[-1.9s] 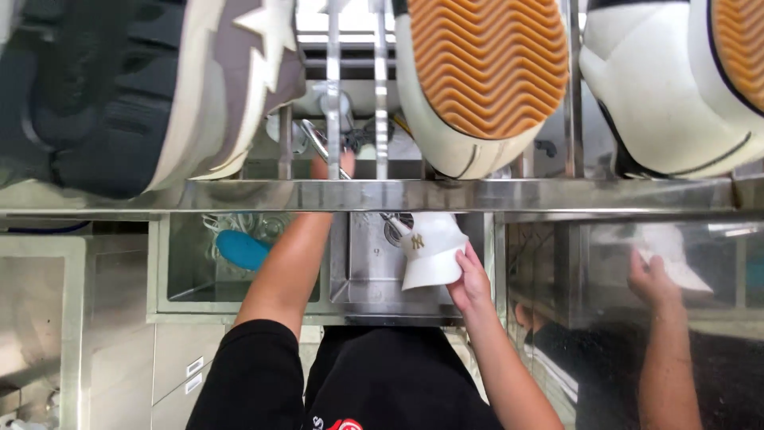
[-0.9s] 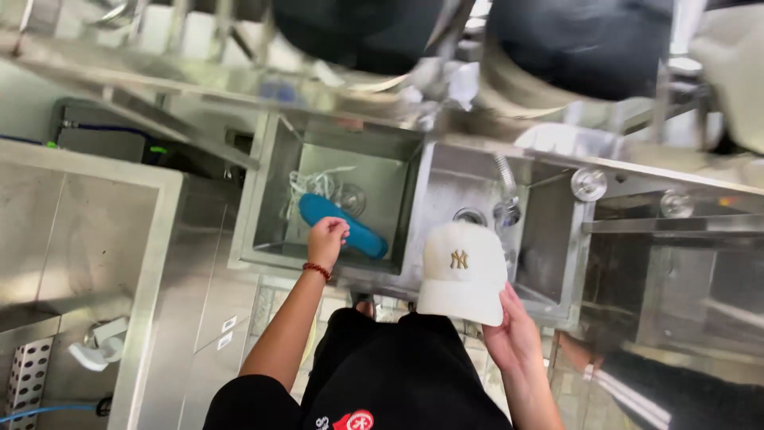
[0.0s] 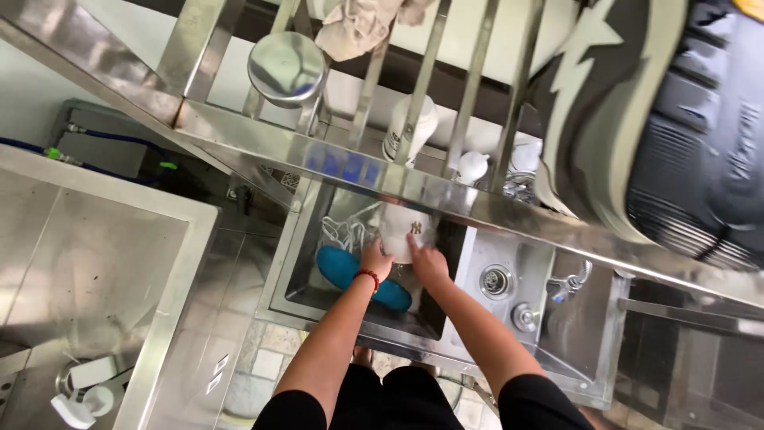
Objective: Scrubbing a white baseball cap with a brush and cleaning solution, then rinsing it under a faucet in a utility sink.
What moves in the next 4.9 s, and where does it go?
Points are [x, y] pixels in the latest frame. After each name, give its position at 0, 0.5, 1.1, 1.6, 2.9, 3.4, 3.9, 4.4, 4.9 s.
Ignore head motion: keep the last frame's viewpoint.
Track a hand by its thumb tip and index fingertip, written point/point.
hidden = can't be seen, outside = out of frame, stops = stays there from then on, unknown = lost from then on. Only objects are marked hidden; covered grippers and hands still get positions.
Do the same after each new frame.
white baseball cap: [405, 231] [408, 237] [407, 242] [405, 248] [407, 249] [407, 251] [402, 251] [401, 241] [409, 244]
left hand: [393, 254]/[382, 237] [387, 255]/[375, 243] [394, 256]/[376, 238] [390, 238]/[384, 228] [407, 230]/[415, 232] [384, 244]/[391, 242] [388, 267]/[376, 248] [388, 278]/[380, 262] [392, 276]/[382, 260]
right hand: [420, 258]/[410, 233] [429, 242]/[428, 222] [411, 259]/[408, 261] [426, 266]/[426, 262] [430, 292]/[420, 274] [417, 226]/[433, 212] [386, 243]/[400, 211] [392, 234]/[414, 204] [396, 231]/[413, 236]

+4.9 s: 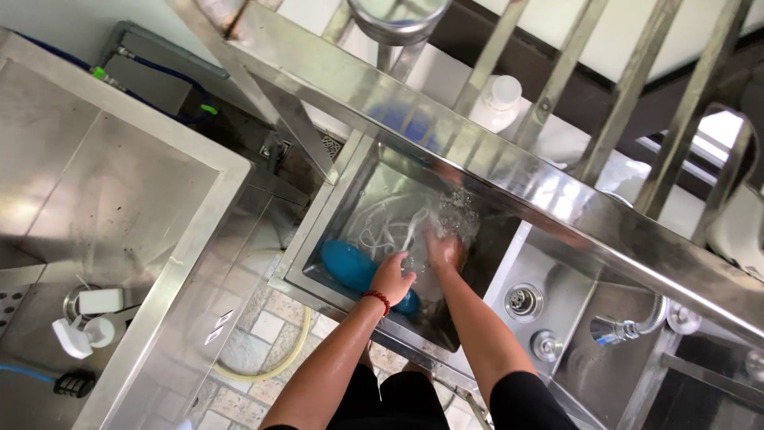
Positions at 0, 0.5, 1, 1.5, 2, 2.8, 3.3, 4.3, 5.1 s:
white baseball cap: [437, 245] [426, 259] [420, 265] [424, 244] [411, 251] [426, 241] [442, 216] [511, 224] [546, 234]
left hand: [413, 273]/[406, 254] [418, 290]/[391, 250] [415, 260]/[412, 260] [401, 261]/[393, 269] [383, 243]/[382, 245] [377, 233]/[382, 242] [376, 228]/[361, 228] [459, 177]/[469, 163] [469, 201]/[504, 193]
right hand: [426, 228]/[440, 237] [423, 229]/[424, 237] [415, 245]/[411, 246] [428, 233]/[432, 218] [433, 246]/[456, 247] [393, 262]/[405, 235] [459, 214]/[462, 202] [581, 294]/[595, 272] [633, 311]/[617, 291]

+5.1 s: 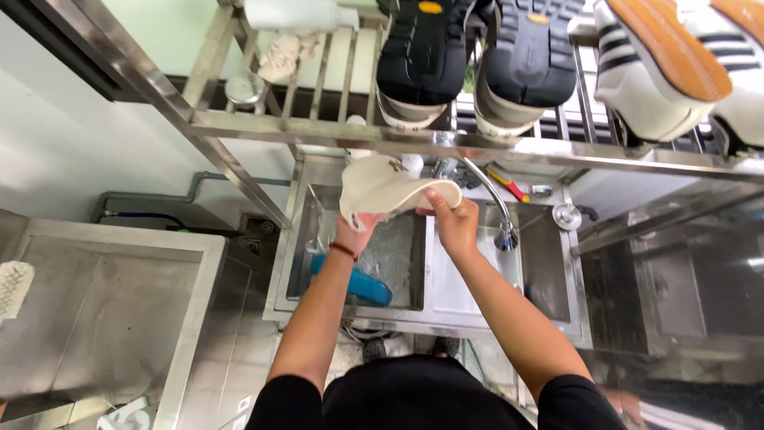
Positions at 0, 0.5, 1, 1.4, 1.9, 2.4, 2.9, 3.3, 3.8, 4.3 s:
white baseball cap: [388, 186] [399, 185] [385, 192] [370, 179] [381, 174] [402, 175] [393, 188] [402, 191] [362, 237] [297, 267]
left hand: [348, 198]/[368, 184] [377, 185]/[380, 178] [358, 182]/[379, 180] [353, 185]/[372, 181] [361, 179]/[378, 175] [369, 204]/[380, 204] [395, 199]/[394, 193] [382, 214]/[381, 231] [323, 232]/[347, 225] [238, 252]/[256, 238]
right hand: [433, 192]/[426, 189] [438, 195]/[430, 191] [431, 194]/[420, 184] [412, 186]/[403, 177] [420, 178]/[413, 169] [444, 174]/[437, 169] [433, 192]/[427, 186] [448, 195]/[440, 192] [395, 257]/[386, 245] [403, 271]/[379, 266]

